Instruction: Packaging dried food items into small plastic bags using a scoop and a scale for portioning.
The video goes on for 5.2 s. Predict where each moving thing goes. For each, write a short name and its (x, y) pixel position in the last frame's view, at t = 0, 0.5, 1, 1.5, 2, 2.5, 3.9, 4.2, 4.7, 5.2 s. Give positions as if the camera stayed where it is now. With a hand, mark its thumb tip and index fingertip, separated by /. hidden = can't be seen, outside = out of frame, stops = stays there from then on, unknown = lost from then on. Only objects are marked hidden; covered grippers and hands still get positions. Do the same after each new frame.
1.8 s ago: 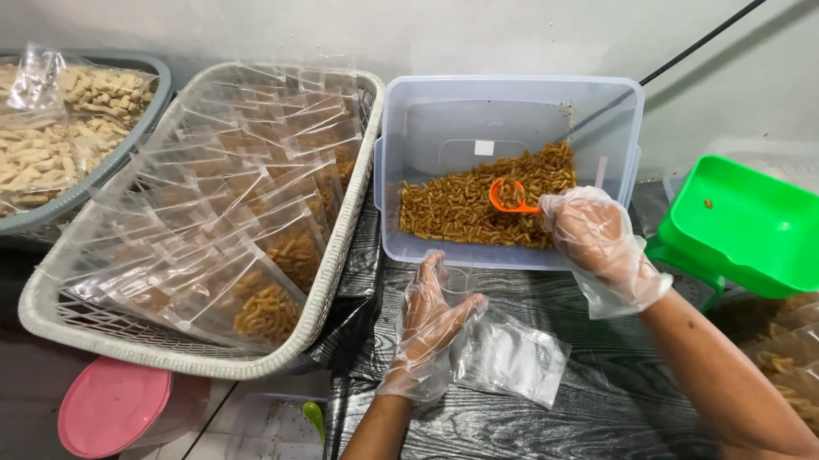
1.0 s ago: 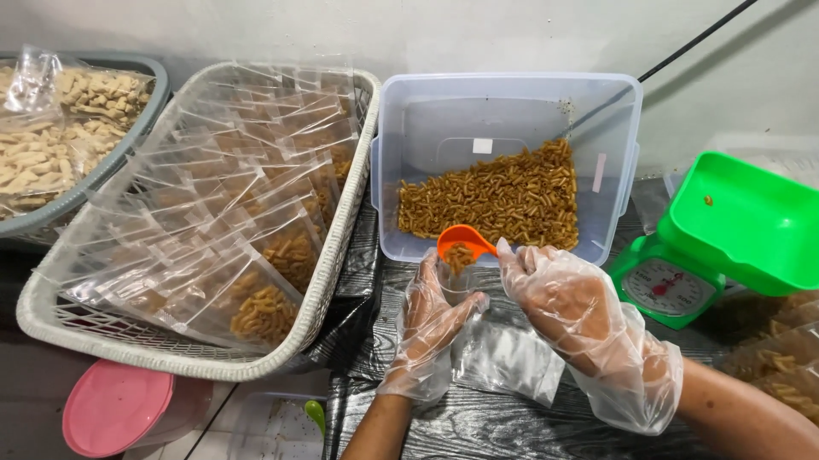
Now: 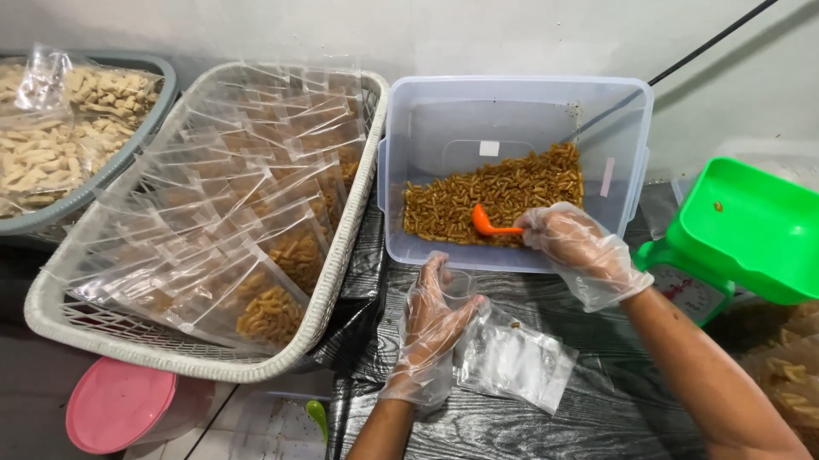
orange plastic scoop: (490, 226) (534, 207) (479, 250) (506, 239) (544, 223) (494, 243) (539, 187) (525, 196) (473, 247) (426, 218)
right hand: (527, 204)/(528, 204) (579, 228)/(594, 235) (522, 268)/(527, 293) (544, 228)/(548, 223) (582, 232)/(597, 244) (559, 289)/(552, 263) (573, 196)/(580, 207) (558, 200)/(581, 218) (525, 270)/(511, 246) (461, 225)/(459, 221)

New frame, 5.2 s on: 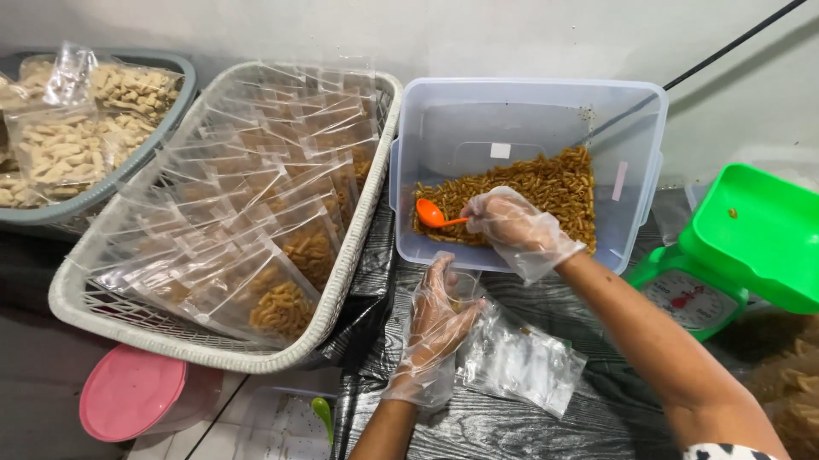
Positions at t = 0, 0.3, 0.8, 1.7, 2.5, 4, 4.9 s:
orange plastic scoop: (438, 218) (472, 199) (500, 210) (481, 222) (504, 206) (464, 214) (532, 201)
right hand: (472, 226)/(470, 222) (502, 188)/(506, 196) (537, 223)/(536, 215) (541, 252)/(524, 233) (529, 215)/(527, 225) (502, 225)/(502, 229) (556, 218)/(561, 224)

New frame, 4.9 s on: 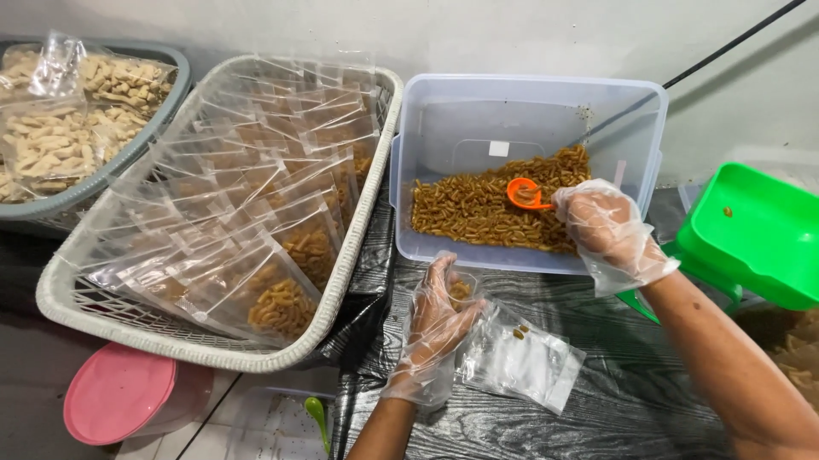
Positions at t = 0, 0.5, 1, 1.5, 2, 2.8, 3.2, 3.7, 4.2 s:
orange plastic scoop: (530, 199) (491, 241) (492, 220) (526, 218) (554, 191) (477, 248) (509, 213) (465, 227) (531, 205)
left hand: (485, 303)/(456, 256) (493, 300)/(451, 252) (487, 306)/(457, 259) (485, 303)/(456, 256) (483, 304)/(454, 258) (489, 296)/(446, 249) (483, 307)/(448, 259) (484, 317)/(445, 269) (476, 320)/(443, 279)
right hand: (554, 217)/(559, 222) (538, 254)/(540, 267) (533, 214)/(530, 195) (570, 217)/(577, 220) (584, 204)/(590, 215) (524, 292)/(520, 264) (590, 251)/(555, 217) (526, 209)/(525, 159) (547, 200)/(573, 179)

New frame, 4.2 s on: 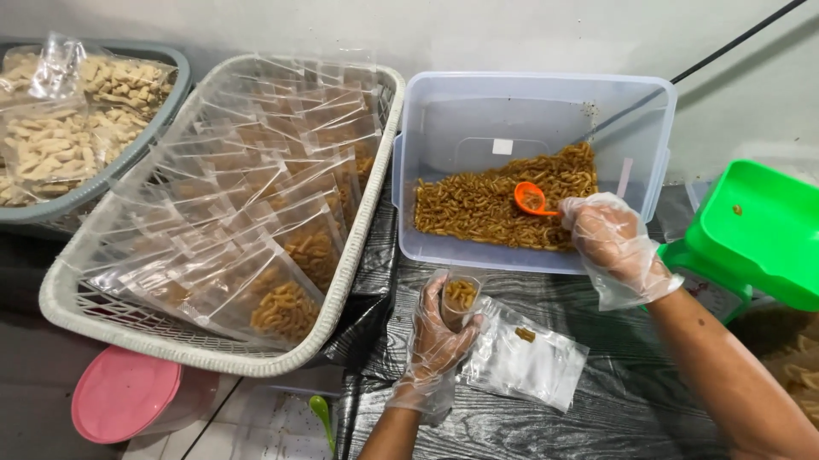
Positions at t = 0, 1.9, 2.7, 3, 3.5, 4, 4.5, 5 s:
orange plastic scoop: (535, 204) (516, 226) stops
small clear plastic bag: (458, 299) (450, 303) (453, 305) (458, 306) (458, 308) (470, 314) (527, 307) (553, 310)
left hand: (479, 320)/(446, 279) (478, 318)/(440, 284) (481, 324)/(440, 280) (484, 323)/(447, 287) (483, 322)/(448, 287) (500, 343)/(464, 302) (491, 324)/(489, 322) (497, 334)/(489, 325)
right hand: (551, 200)/(577, 178) (527, 305)/(533, 302) (526, 339)/(535, 352) (526, 320)/(510, 318) (475, 307)/(472, 293) (498, 315)/(504, 313) (551, 291)/(567, 304) (614, 273)/(608, 280)

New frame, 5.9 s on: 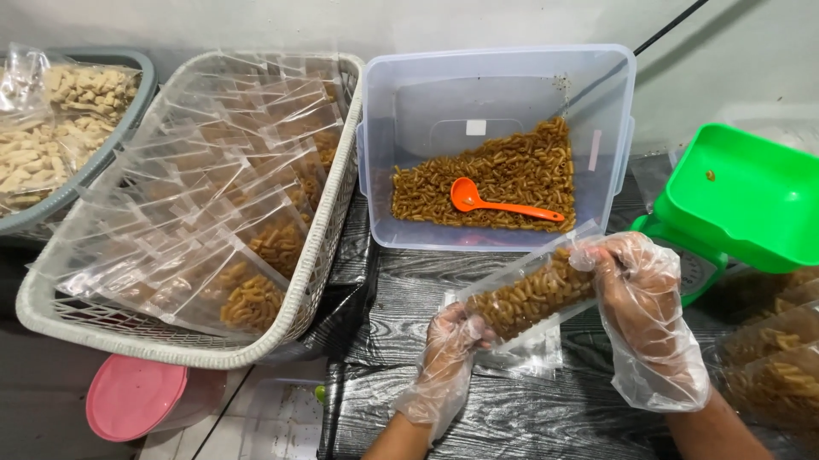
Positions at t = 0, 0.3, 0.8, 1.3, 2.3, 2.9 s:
small clear plastic bag: (530, 291) (532, 295) (531, 304) (504, 300) (502, 303) (507, 307)
left hand: (484, 320)/(488, 297) (474, 314)/(476, 306) (471, 329)/(471, 296) (520, 325)/(491, 267) (504, 339)/(506, 285) (490, 301)/(492, 298)
right hand: (594, 247)/(586, 257) (602, 255)/(590, 263) (582, 267)/(575, 274) (550, 298)/(535, 274) (550, 288)/(543, 246) (541, 297)/(535, 298)

